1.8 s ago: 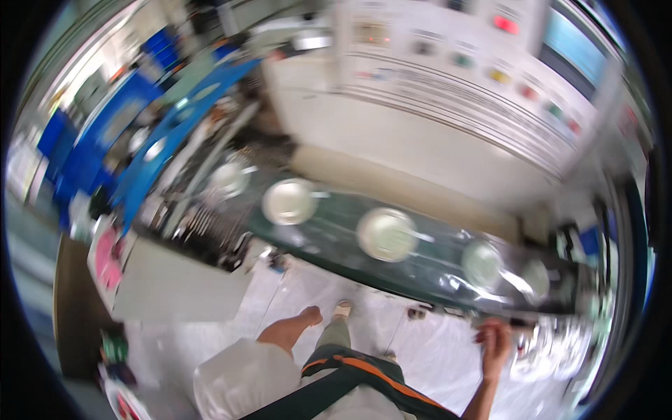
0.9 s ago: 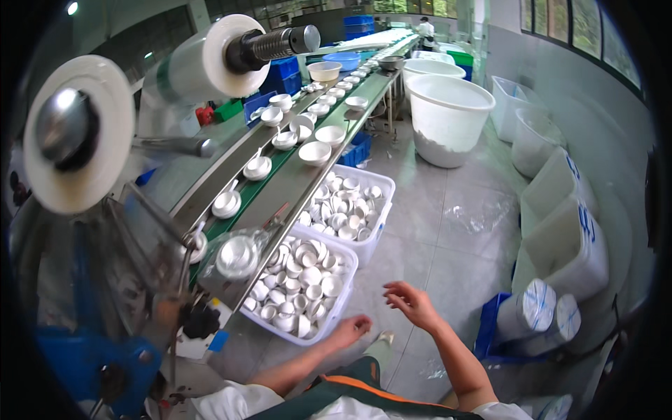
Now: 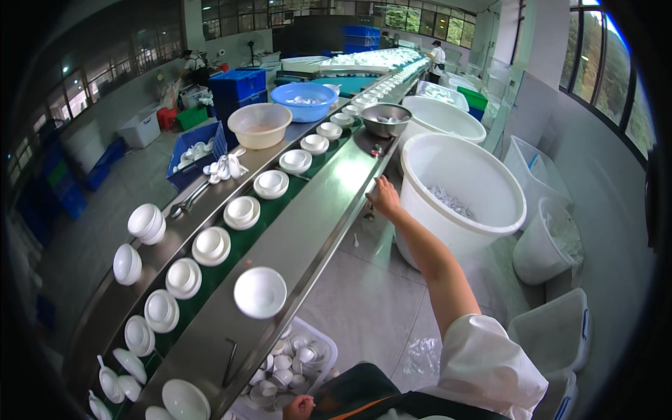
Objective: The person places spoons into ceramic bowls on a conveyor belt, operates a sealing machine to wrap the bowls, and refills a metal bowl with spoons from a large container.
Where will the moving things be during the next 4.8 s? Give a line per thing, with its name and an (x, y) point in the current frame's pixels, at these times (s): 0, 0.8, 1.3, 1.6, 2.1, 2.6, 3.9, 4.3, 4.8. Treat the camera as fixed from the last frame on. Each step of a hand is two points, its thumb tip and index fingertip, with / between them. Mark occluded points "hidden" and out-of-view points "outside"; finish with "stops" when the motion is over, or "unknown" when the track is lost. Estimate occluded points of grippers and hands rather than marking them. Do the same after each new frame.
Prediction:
wide white ceramic bowl: (159, 415) (159, 415) (159, 415) (159, 415) (159, 415) (159, 415) outside (193, 418) (106, 296)
wide white ceramic bowl: (186, 400) (186, 400) (186, 400) (186, 400) (186, 400) (186, 400) (186, 400) (202, 417) (110, 300)
wide white ceramic bowl: (259, 292) (259, 292) (259, 292) (259, 292) (259, 292) (259, 292) (196, 371) (184, 419) (98, 295)
small white cup: (129, 387) (129, 387) outside (126, 411) (122, 395) (125, 391) stops
small white ceramic bowl: (130, 364) (130, 364) (130, 364) (132, 395) stops
left hand: (312, 404)/(312, 400) (259, 385)/(254, 384) outside (123, 418)/(117, 415) (126, 410)/(123, 407) (117, 398)/(112, 401) outside outside/(160, 419) outside/(154, 418)
right hand: (367, 197)/(376, 178) (389, 133)/(390, 123) (154, 380)/(118, 373) (137, 405)/(130, 406) (131, 401)/(119, 396) (262, 297)/(265, 284) (187, 380)/(186, 370) (176, 417)/(164, 399) (96, 306)/(101, 301)

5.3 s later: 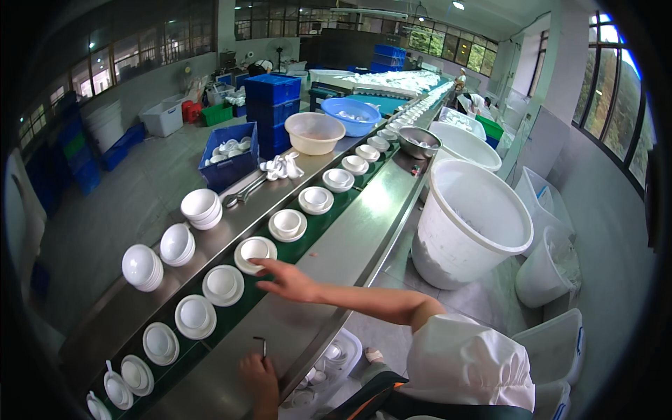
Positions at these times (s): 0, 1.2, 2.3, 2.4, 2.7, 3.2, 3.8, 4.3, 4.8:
steel mixing bowl: (419, 142) (398, 179) (371, 274) (369, 277) (360, 283) (351, 285) stops
white ceramic spoon: hidden hidden (384, 265) (387, 271) (246, 371) (112, 376) (113, 382) (116, 366) hidden
white ceramic spoon: hidden hidden (354, 267) (350, 265) (332, 246) (205, 290) (182, 313) (168, 328) (168, 328)
left hand: (272, 366)/(256, 357) (420, 200)/(404, 174) (384, 275)/(378, 284) (381, 271)/(371, 274) (235, 337)/(237, 338) (116, 380)/(120, 381) (119, 359)/(120, 357) (139, 343)/(137, 335) (341, 298)/(329, 292)
right hand: (260, 283)/(251, 258) (422, 190)/(416, 198) (384, 250)/(369, 253) (378, 251)/(366, 253) (347, 261)/(334, 251) (194, 306)/(186, 302) (156, 336)/(149, 330) (247, 269)/(242, 266) (335, 254)/(331, 252)

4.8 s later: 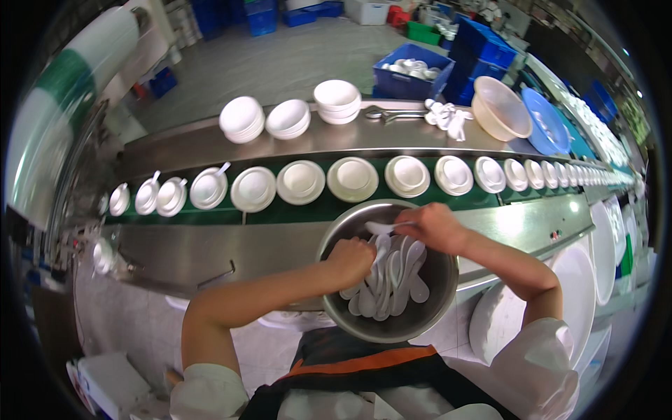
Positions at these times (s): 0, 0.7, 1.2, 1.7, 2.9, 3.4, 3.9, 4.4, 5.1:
steel mixing bowl: (386, 271) (386, 271) (386, 271) (386, 271) (386, 271) (386, 271) (414, 271) (523, 251) (539, 214)
white ceramic spoon: (373, 250) (284, 182) (267, 167) (272, 163) (272, 163) hidden hidden hidden hidden
white ceramic spoon: (384, 227) (320, 169) (324, 168) (324, 168) hidden hidden hidden hidden hidden
white ceramic spoon: hidden hidden (350, 256) (367, 144) (393, 163) (393, 163) (393, 163) hidden hidden
white ceramic spoon: hidden hidden hidden hidden (422, 126) (457, 148) (457, 148) hidden hidden
white ceramic spoon: hidden hidden hidden hidden (413, 252) (475, 151) (430, 156) (430, 156) hidden
white ceramic spoon: hidden hidden hidden hidden hidden (403, 219) (402, 246) (527, 223) (532, 155)
white ceramic spoon: hidden hidden hidden hidden hidden hidden hidden (535, 233) (555, 161)
left hand: (368, 273)/(364, 259) (292, 195)/(293, 188) (260, 167)/(261, 164) (352, 207)/(351, 202) (428, 126)/(420, 125) (435, 164)/(430, 149) (398, 247)/(396, 236) (518, 216)/(517, 212) (525, 156)/(530, 145)
right hand: (401, 234)/(401, 228) (322, 178)/(323, 172) (370, 266)/(366, 261) (382, 135)/(383, 135) (441, 260)/(428, 243) (475, 149)/(471, 145) (445, 262)/(438, 260) (538, 231)/(536, 228) (553, 166)/(553, 157)

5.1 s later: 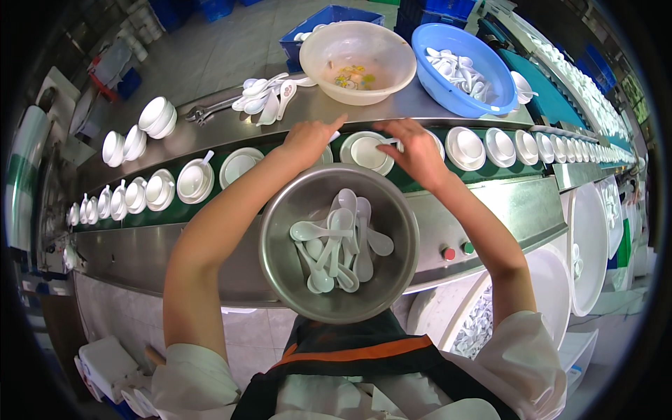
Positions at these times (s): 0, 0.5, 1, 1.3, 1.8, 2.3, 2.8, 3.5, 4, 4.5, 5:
steel mixing bowl: (338, 243) (338, 243) (342, 239) (346, 259) (395, 258) (469, 234) (499, 234) (503, 216) stops
white ceramic spoon: (331, 138) (341, 159) hidden hidden hidden hidden hidden hidden hidden hidden hidden
white ceramic spoon: (386, 145) (402, 139) (402, 139) (402, 139) (402, 139) hidden hidden hidden hidden hidden hidden
white ceramic spoon: hidden (325, 256) (439, 131) (392, 137) (392, 137) (392, 137) hidden hidden hidden hidden hidden
white ceramic spoon: hidden (313, 250) (315, 184) (315, 211) (373, 211) (466, 186) (500, 196) (541, 152) (530, 138) (546, 148) (546, 148)
white ceramic spoon: hidden hidden hidden hidden hidden (470, 207) (513, 137) (515, 143) stops
white ceramic spoon: hidden hidden hidden hidden hidden hidden hidden hidden hidden (539, 192) (537, 131)
white ceramic spoon: hidden hidden hidden hidden hidden hidden hidden hidden hidden (531, 189) (526, 170)
white ceramic spoon: hidden hidden hidden hidden hidden hidden hidden hidden hidden (529, 190) (524, 174)
left hand: (321, 141)/(341, 119) (310, 252)/(315, 244) (331, 182)/(319, 187) (327, 207)/(320, 210) (387, 202)/(375, 209) (471, 179)/(458, 187) (500, 189)/(490, 195) (537, 158)/(533, 148) (505, 207)/(511, 198) (529, 200)/(526, 187) (529, 182)/(522, 184)
right hand: (384, 153)/(381, 136) (355, 261)/(348, 259) (441, 125)/(446, 123) (466, 212)/(467, 207) (471, 241)/(470, 236) (486, 218)/(481, 211) (523, 132)/(515, 132) (541, 139)/(536, 136) (530, 132)/(530, 127) (542, 187)/(537, 180) (541, 133)/(539, 132)

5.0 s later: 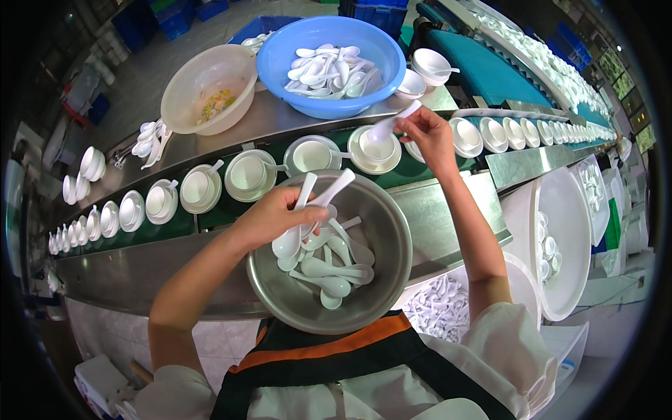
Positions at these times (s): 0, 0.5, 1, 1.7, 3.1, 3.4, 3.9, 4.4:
white ceramic spoon: (328, 195) (350, 117) (377, 127) hidden hidden hidden hidden hidden
white ceramic spoon: (321, 203) (337, 131) (321, 131) (374, 127) hidden hidden hidden hidden
white ceramic spoon: (294, 223) (316, 147) (305, 145) (315, 137) (339, 137) (363, 134) (333, 147) hidden
white ceramic spoon: hidden hidden hidden hidden (332, 274) (347, 277) (324, 180) (301, 139)
white ceramic spoon: hidden hidden hidden hidden (323, 289) (337, 291) (347, 172) (412, 133)
left hand: (326, 215)/(325, 215) (342, 135)/(335, 136) (323, 139)/(316, 149) (331, 125)/(329, 135) (334, 176)/(320, 161) (336, 290)/(338, 272) (336, 187)/(324, 183) (312, 126)/(312, 131)
right hand: (399, 124)/(398, 124) (368, 118)/(365, 113) (376, 129)/(378, 121) (370, 129)/(372, 123) (373, 134)/(370, 128) (369, 135)/(368, 130) (352, 174)/(348, 172) (420, 110)/(417, 119)

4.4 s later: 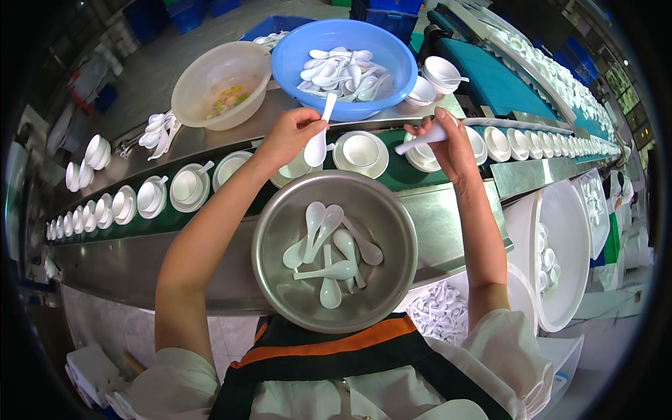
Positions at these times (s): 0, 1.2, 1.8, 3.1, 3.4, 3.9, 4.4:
steel mixing bowl: (334, 252) (334, 252) (394, 242) (430, 227) (437, 215) (449, 203) (478, 185)
white ceramic spoon: (319, 136) (392, 140) (406, 137) hidden hidden hidden hidden
white ceramic spoon: (424, 138) (448, 132) (448, 132) hidden hidden hidden hidden
white ceramic spoon: (364, 247) (375, 249) (482, 114) (478, 118) hidden hidden hidden
white ceramic spoon: (313, 225) (313, 225) (313, 225) (493, 113) (485, 134) hidden hidden
white ceramic spoon: (329, 226) (329, 226) (329, 226) (504, 112) (504, 116) (517, 110) hidden
white ceramic spoon: (331, 272) (331, 272) (331, 272) (401, 245) (400, 241) (398, 237) (412, 221)
left hand: (328, 125)/(328, 131) (382, 141)/(379, 134) (366, 198)/(361, 198) (422, 237)/(420, 231) (427, 229)/(422, 225) (434, 217)/(428, 216) (452, 196)/(447, 195)
right hand: (433, 116)/(430, 124) (366, 226)/(355, 207) (484, 105)/(486, 100) (508, 106)/(503, 104) (507, 107)/(507, 111) (524, 104)/(523, 106) (511, 106)/(512, 103)

